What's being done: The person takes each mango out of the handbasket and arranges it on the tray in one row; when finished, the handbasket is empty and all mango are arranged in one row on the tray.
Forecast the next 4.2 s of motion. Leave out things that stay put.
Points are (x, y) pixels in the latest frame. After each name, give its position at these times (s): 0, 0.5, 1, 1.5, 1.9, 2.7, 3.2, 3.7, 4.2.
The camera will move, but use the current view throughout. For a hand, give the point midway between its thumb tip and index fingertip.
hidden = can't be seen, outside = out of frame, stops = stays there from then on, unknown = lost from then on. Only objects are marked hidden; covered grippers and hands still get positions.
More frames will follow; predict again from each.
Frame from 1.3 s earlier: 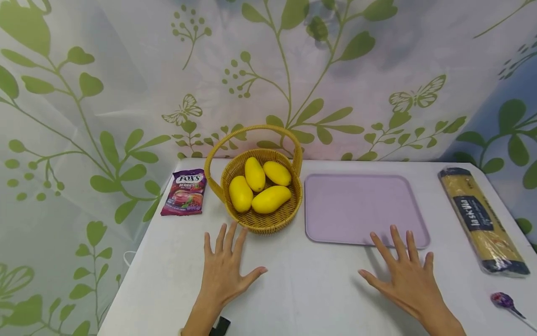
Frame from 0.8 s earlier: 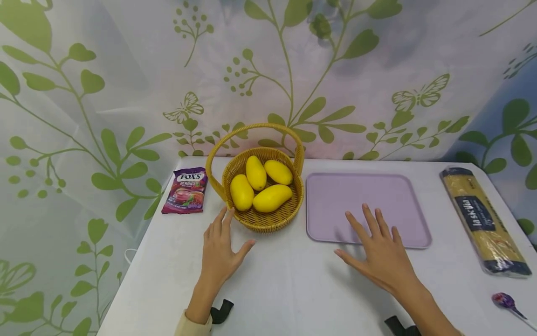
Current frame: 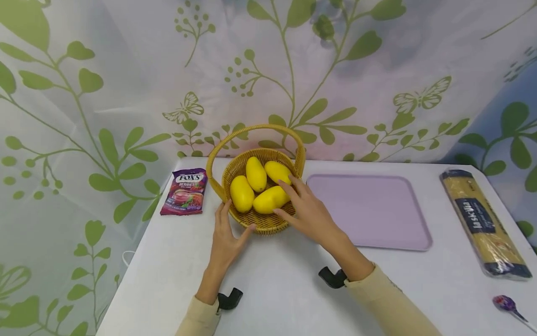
yellow mango: (271, 200) (267, 199) (268, 201) (267, 203) (264, 203) (264, 203) (265, 201) (274, 195) (319, 192)
right hand: (281, 197) (266, 195) (264, 202) (262, 207) (260, 208) (260, 208) (261, 206) (270, 200) (314, 197)

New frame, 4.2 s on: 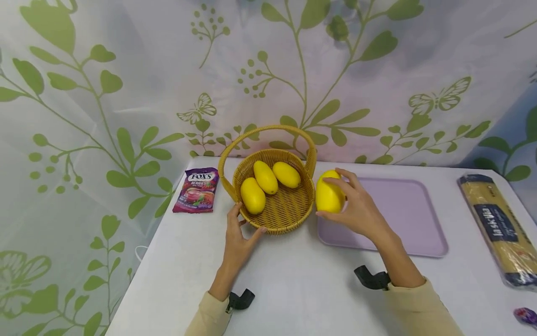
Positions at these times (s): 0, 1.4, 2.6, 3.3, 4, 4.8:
yellow mango: (330, 193) (336, 203) stops
right hand: (325, 199) (333, 203) (305, 194) (260, 202) (255, 209) (255, 209)

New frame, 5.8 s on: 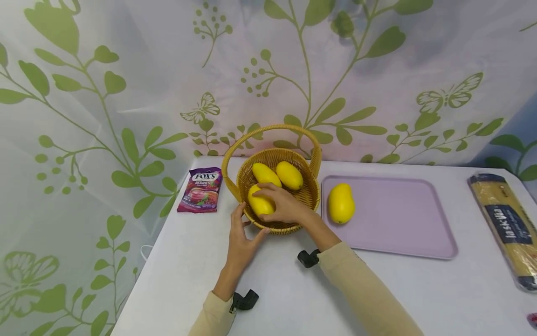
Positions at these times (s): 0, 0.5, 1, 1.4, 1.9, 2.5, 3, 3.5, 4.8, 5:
yellow mango: (261, 201) (296, 185) (314, 188) (317, 188) (371, 190) (368, 202) stops
right hand: (260, 207) (296, 192) (325, 198) (326, 196) (374, 199) (373, 207) (372, 208) (357, 196) (281, 182) (281, 182)

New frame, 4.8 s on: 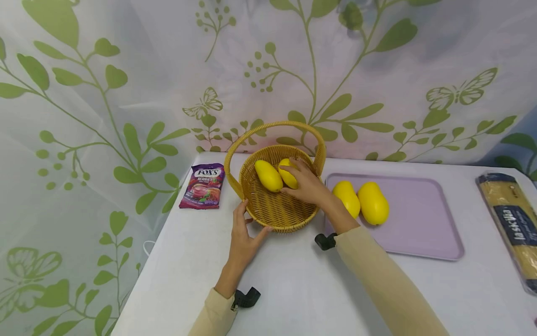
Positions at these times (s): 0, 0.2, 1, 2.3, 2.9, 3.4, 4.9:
yellow mango: (289, 174) (288, 173) (284, 184) (284, 181) (296, 175) (350, 189) (400, 204)
right hand: (284, 179) (284, 180) (282, 190) (282, 187) (296, 183) (351, 199) (389, 193)

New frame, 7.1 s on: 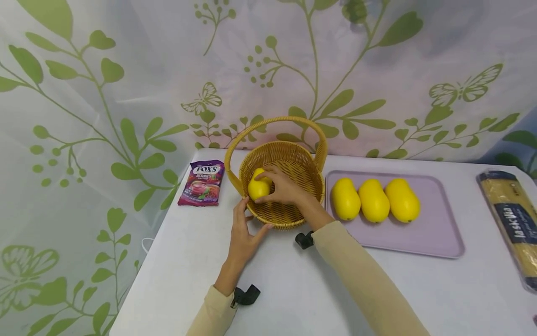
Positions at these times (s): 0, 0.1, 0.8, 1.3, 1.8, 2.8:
yellow mango: (259, 185) (261, 185) (265, 189) (285, 186) (341, 193) (439, 201)
right hand: (259, 192) (260, 193) (264, 195) (285, 194) (343, 205) (438, 203)

